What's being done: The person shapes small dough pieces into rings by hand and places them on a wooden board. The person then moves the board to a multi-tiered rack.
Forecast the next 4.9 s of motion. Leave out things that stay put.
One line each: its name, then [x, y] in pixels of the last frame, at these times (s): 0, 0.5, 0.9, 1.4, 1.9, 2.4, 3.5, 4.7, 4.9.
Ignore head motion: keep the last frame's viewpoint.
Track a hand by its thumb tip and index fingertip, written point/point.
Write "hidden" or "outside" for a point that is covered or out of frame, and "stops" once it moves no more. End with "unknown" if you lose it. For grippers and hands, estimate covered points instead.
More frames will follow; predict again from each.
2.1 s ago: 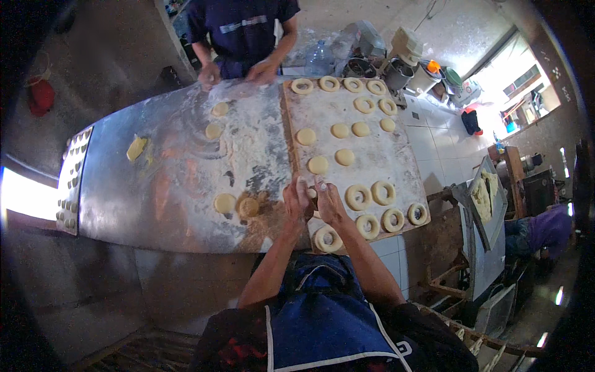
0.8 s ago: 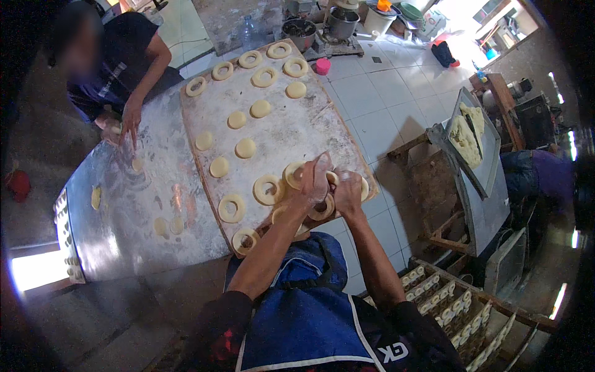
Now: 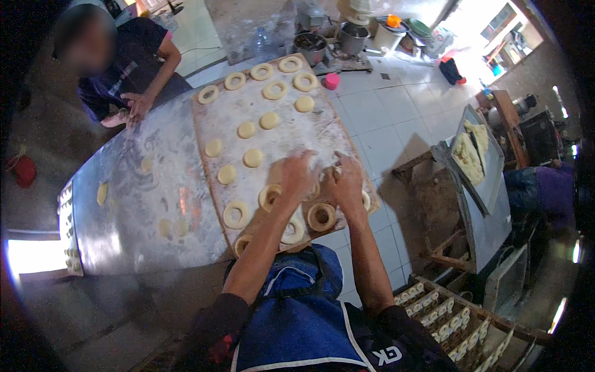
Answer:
pale dough piece: [227, 174] [236, 175] [171, 203] [165, 205] stops
pale dough piece: [253, 157] [254, 159] [195, 176] [180, 187] [184, 197] [210, 192] [237, 193] [221, 184] [221, 184]
left hand: [311, 163]/[304, 154] [236, 178]/[227, 169] [175, 203]/[165, 197] [175, 194]/[175, 188] [178, 204]/[176, 188] [190, 185]/[196, 185] [215, 183]/[227, 182] [185, 229]/[180, 223] [183, 223]/[177, 215]
right hand: [328, 171]/[334, 155] [256, 157]/[259, 152] [195, 177]/[195, 165] [186, 189]/[189, 175] [188, 198]/[186, 183] [209, 176]/[212, 184] [235, 188]/[248, 198] [211, 217]/[207, 202] [196, 223]/[192, 206]

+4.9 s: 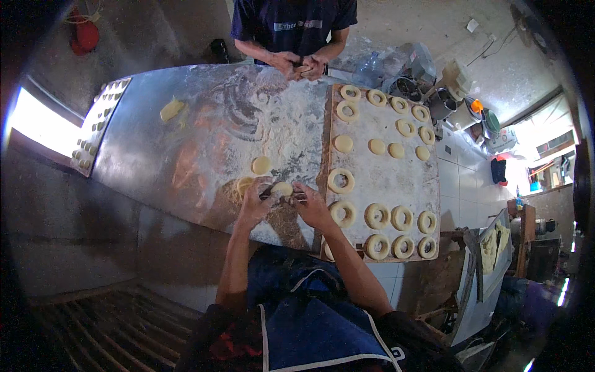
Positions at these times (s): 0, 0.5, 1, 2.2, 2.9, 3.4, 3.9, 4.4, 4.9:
pale dough piece: [261, 166] [261, 166] [261, 166] [261, 166] [261, 166] [262, 165] [285, 183] [280, 181] [274, 176]
pale dough piece: [282, 190] [268, 188] [276, 189] [339, 195] [371, 185] stops
left hand: [276, 194]/[271, 182] [266, 186]/[267, 178] [265, 177]/[269, 166] [328, 179]/[335, 177] [367, 175]/[359, 166] [260, 166]/[254, 157] [279, 189]/[274, 178] [269, 177]/[271, 172] [263, 176]/[266, 162]
right hand: [292, 200]/[295, 182] [273, 195]/[276, 172] [289, 173]/[279, 191] [339, 190]/[336, 194] [383, 197]/[401, 178] [369, 209]/[376, 196] [285, 196]/[292, 173] [274, 183]/[285, 168] [291, 167]/[287, 178]

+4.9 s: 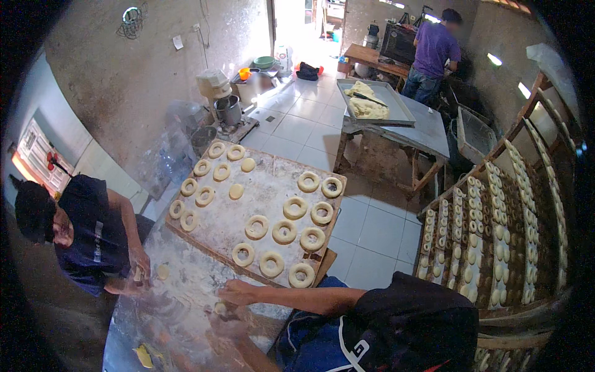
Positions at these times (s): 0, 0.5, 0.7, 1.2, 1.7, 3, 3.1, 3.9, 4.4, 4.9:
pale dough piece: [221, 308] [240, 273] [246, 258] [265, 226] [268, 201] stops
pale dough piece: [226, 331] [226, 331] [226, 331] [226, 331] [226, 331] [228, 316] [228, 317] [231, 298] [251, 269] [271, 223]
left hand: [222, 314]/[211, 306] [223, 272]/[234, 266] [232, 255]/[243, 250] [254, 228]/[254, 225] [249, 197]/[243, 202] [228, 322]/[223, 317] [228, 323]/[223, 318] [213, 305]/[219, 302] [240, 270]/[239, 267] [256, 222]/[262, 222]
right hand: [217, 293]/[227, 298] [237, 266]/[248, 270] [247, 256]/[259, 256] [265, 218]/[274, 225] [277, 196]/[276, 186] [235, 318]/[224, 309] [232, 320]/[221, 308] [224, 294]/[235, 299] [242, 264]/[255, 270] [266, 207]/[279, 218]

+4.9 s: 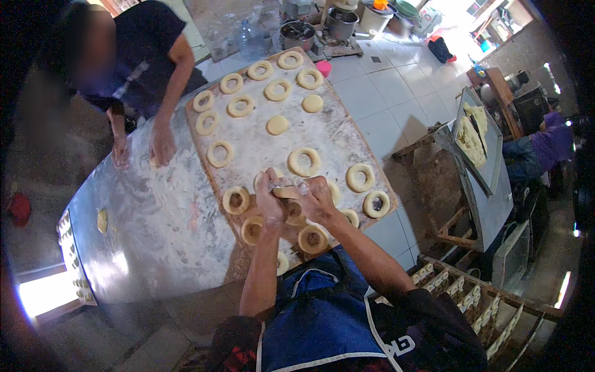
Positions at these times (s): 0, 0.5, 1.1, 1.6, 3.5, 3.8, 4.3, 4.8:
pale dough piece: [287, 193] [339, 156] [341, 144] stops
pale dough piece: [277, 125] [277, 125] [272, 125] [245, 163] [180, 252] [180, 252] [180, 252] hidden
pale dough piece: [312, 103] [312, 103] [313, 103] [285, 139] [219, 229] [241, 214] [269, 185] [288, 161]
left hand: [273, 177]/[280, 179] [312, 132]/[317, 142] [298, 123]/[285, 117] [245, 171]/[226, 167] [199, 218]/[212, 219] [226, 203]/[239, 207] [258, 175]/[254, 167] [274, 150]/[276, 153]
right hand: [292, 181]/[298, 196] [342, 159]/[345, 153] [322, 111]/[321, 98] [281, 142]/[282, 131] [214, 215]/[223, 229] [235, 209]/[246, 212] [262, 180]/[275, 189] [284, 148]/[298, 163]

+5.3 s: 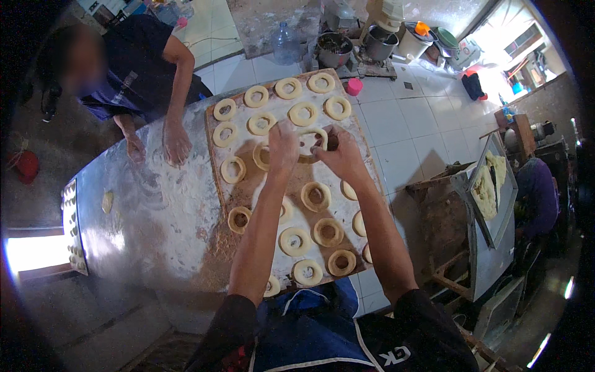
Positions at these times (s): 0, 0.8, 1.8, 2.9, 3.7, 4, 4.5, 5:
pale dough piece: [282, 209] [282, 209] [282, 209] [282, 209] [282, 209] [282, 209] [282, 209] [268, 195]
left hand: [290, 128]/[296, 135] [283, 160]/[279, 153] [203, 316]/[207, 316] [270, 201]/[269, 187] [303, 190]/[297, 177] [286, 237]/[274, 229] [278, 232]/[268, 227] [242, 277]/[239, 274]
right hand: [314, 153]/[320, 141] [335, 238]/[333, 220] [270, 277]/[269, 274] [430, 217]/[420, 222] [425, 204]/[416, 211] [421, 206]/[412, 213] [403, 210]/[397, 214] [389, 210]/[388, 206]

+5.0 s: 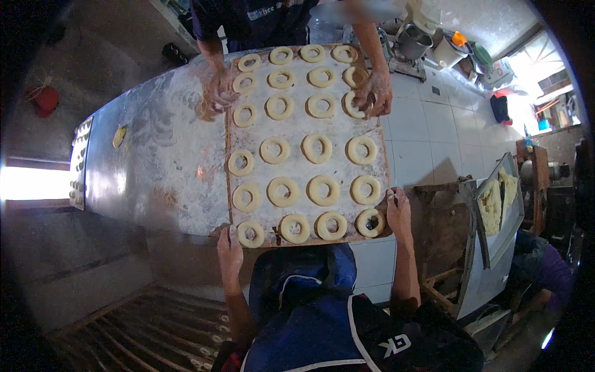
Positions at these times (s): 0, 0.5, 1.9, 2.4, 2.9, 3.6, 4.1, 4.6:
floured wooden board: [307, 141] [299, 138] [123, 353] [124, 367] [128, 370] outside outside outside
pale dough piece: [365, 190] [366, 192] [96, 326] [101, 352] hidden hidden hidden hidden
pale dough piece: [317, 149] [318, 145] [113, 341] hidden hidden hidden hidden hidden
pale dough piece: [241, 163] [241, 155] [155, 364] hidden hidden hidden hidden hidden
pale dough piece: [274, 150] [276, 144] [132, 354] hidden hidden hidden hidden hidden
pale dough piece: [362, 151] [363, 151] [96, 335] hidden hidden hidden hidden hidden
pale dough piece: [321, 106] [324, 103] [109, 349] hidden hidden hidden hidden hidden
left hand: [231, 229]/[229, 227] [214, 209]/[221, 205] [166, 360]/[163, 362] [135, 363]/outside [143, 371]/outside outside [226, 331]/[226, 322] [229, 305]/[241, 306]
right hand: [392, 194]/[392, 191] [403, 182]/[387, 182] [84, 289]/[97, 296] [92, 331]/[101, 336] [103, 347]/[110, 350] [112, 349]/[116, 350] [144, 313]/[143, 312] [251, 282]/[257, 263]

